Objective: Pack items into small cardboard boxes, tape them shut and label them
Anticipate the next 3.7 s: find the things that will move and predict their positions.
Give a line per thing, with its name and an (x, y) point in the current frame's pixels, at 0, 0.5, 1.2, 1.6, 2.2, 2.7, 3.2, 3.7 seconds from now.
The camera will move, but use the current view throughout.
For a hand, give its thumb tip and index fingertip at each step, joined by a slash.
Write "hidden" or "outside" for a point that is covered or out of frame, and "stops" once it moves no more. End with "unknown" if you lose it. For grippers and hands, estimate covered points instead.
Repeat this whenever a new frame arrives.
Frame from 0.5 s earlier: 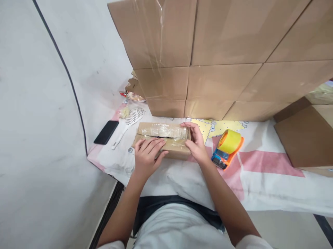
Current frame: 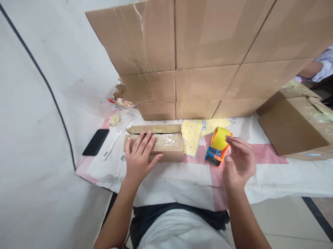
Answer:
small taped cardboard box: (155, 142) (157, 129) (159, 126) stops
orange tape dispenser with yellow roll: (218, 146) (212, 144) (220, 129) (226, 127) (229, 126) (225, 126) (225, 125) (229, 127)
left hand: (160, 153)/(156, 137) (162, 137)/(161, 126) (217, 140)/(212, 134) (221, 136)/(221, 138) (224, 138)/(223, 143) (225, 143)/(223, 147) (220, 138)/(218, 143) (221, 142)/(220, 147)
right hand: (225, 152)/(232, 142) (220, 133)/(218, 145) (235, 118)/(226, 130) (243, 117)/(234, 129) (242, 118)/(235, 129) (227, 118)/(223, 118) (227, 117)/(225, 115) (235, 115)/(230, 118)

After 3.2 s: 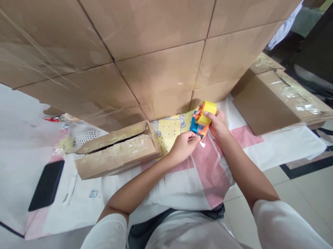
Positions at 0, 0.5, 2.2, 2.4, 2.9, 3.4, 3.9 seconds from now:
orange tape dispenser with yellow roll: (203, 119) (207, 121) (210, 122) (210, 123) (213, 122) (215, 121) (215, 120)
strip of clear tape: (202, 142) (204, 145) (205, 147) stops
left hand: (201, 138)/(200, 143) (203, 141)/(202, 146) (205, 148)/(205, 153) (207, 149)/(206, 155) (208, 150)/(207, 157) (208, 152)/(207, 159) (208, 153)/(206, 160)
right hand: (203, 112)/(200, 108) (211, 108)/(207, 111) (228, 105)/(204, 110) (230, 103)/(207, 110) (233, 101)/(210, 109) (238, 101)/(212, 110) (236, 100)/(214, 107)

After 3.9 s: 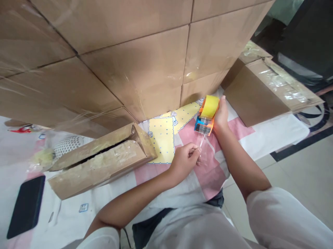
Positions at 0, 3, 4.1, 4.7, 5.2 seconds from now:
orange tape dispenser with yellow roll: (207, 115) (218, 106) (201, 122) stops
strip of clear tape: (201, 145) (200, 134) (146, 187) (83, 187) (95, 164)
left hand: (201, 150)/(200, 157) (201, 133)/(196, 141) (134, 197)/(140, 202) (79, 191)/(69, 170) (89, 170)/(84, 162)
right hand: (226, 93)/(205, 102) (228, 96)/(215, 105) (144, 198)/(148, 184) (58, 179)/(84, 176) (87, 152)/(99, 154)

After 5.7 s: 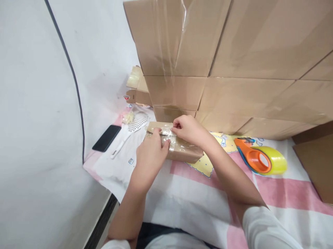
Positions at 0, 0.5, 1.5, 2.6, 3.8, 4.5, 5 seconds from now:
small taped cardboard box: (174, 143) (172, 140) (171, 139) (156, 134) hidden (152, 135) (154, 133)
strip of clear tape: (170, 139) (171, 140) (171, 140) (156, 133) hidden (146, 135) (147, 133)
small white and blue label: hidden hidden hidden (227, 140) (204, 144) (186, 144) (185, 140)
left hand: (166, 140)/(160, 132) (169, 151)/(170, 148) (170, 156)/(171, 145) (156, 151)/(153, 140) unknown
right hand: (175, 129)/(178, 134) (174, 127)/(178, 108) (207, 115)/(208, 125) (228, 138)/(226, 139) (206, 144)/(206, 147) (186, 142)/(189, 145) (182, 160)/(181, 141)

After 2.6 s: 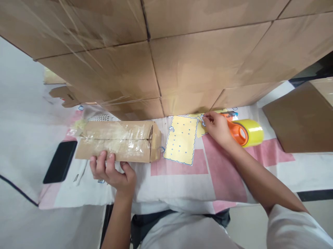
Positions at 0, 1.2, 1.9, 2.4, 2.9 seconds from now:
strip of clear tape: (114, 142) hidden (107, 145) (110, 141) (112, 140)
small white and blue label: (203, 120) (177, 138) (158, 141) (157, 135) (156, 136)
right hand: (204, 118)/(202, 119) (178, 138)/(181, 140) (157, 140)/(162, 141) (158, 161)/(154, 138) (159, 160)/(156, 136)

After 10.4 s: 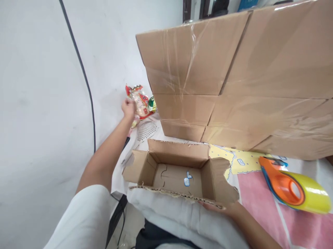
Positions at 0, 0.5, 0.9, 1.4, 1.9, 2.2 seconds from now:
red and clear snack bag: (138, 101) (156, 132) (183, 180) (172, 172) (178, 165) hidden

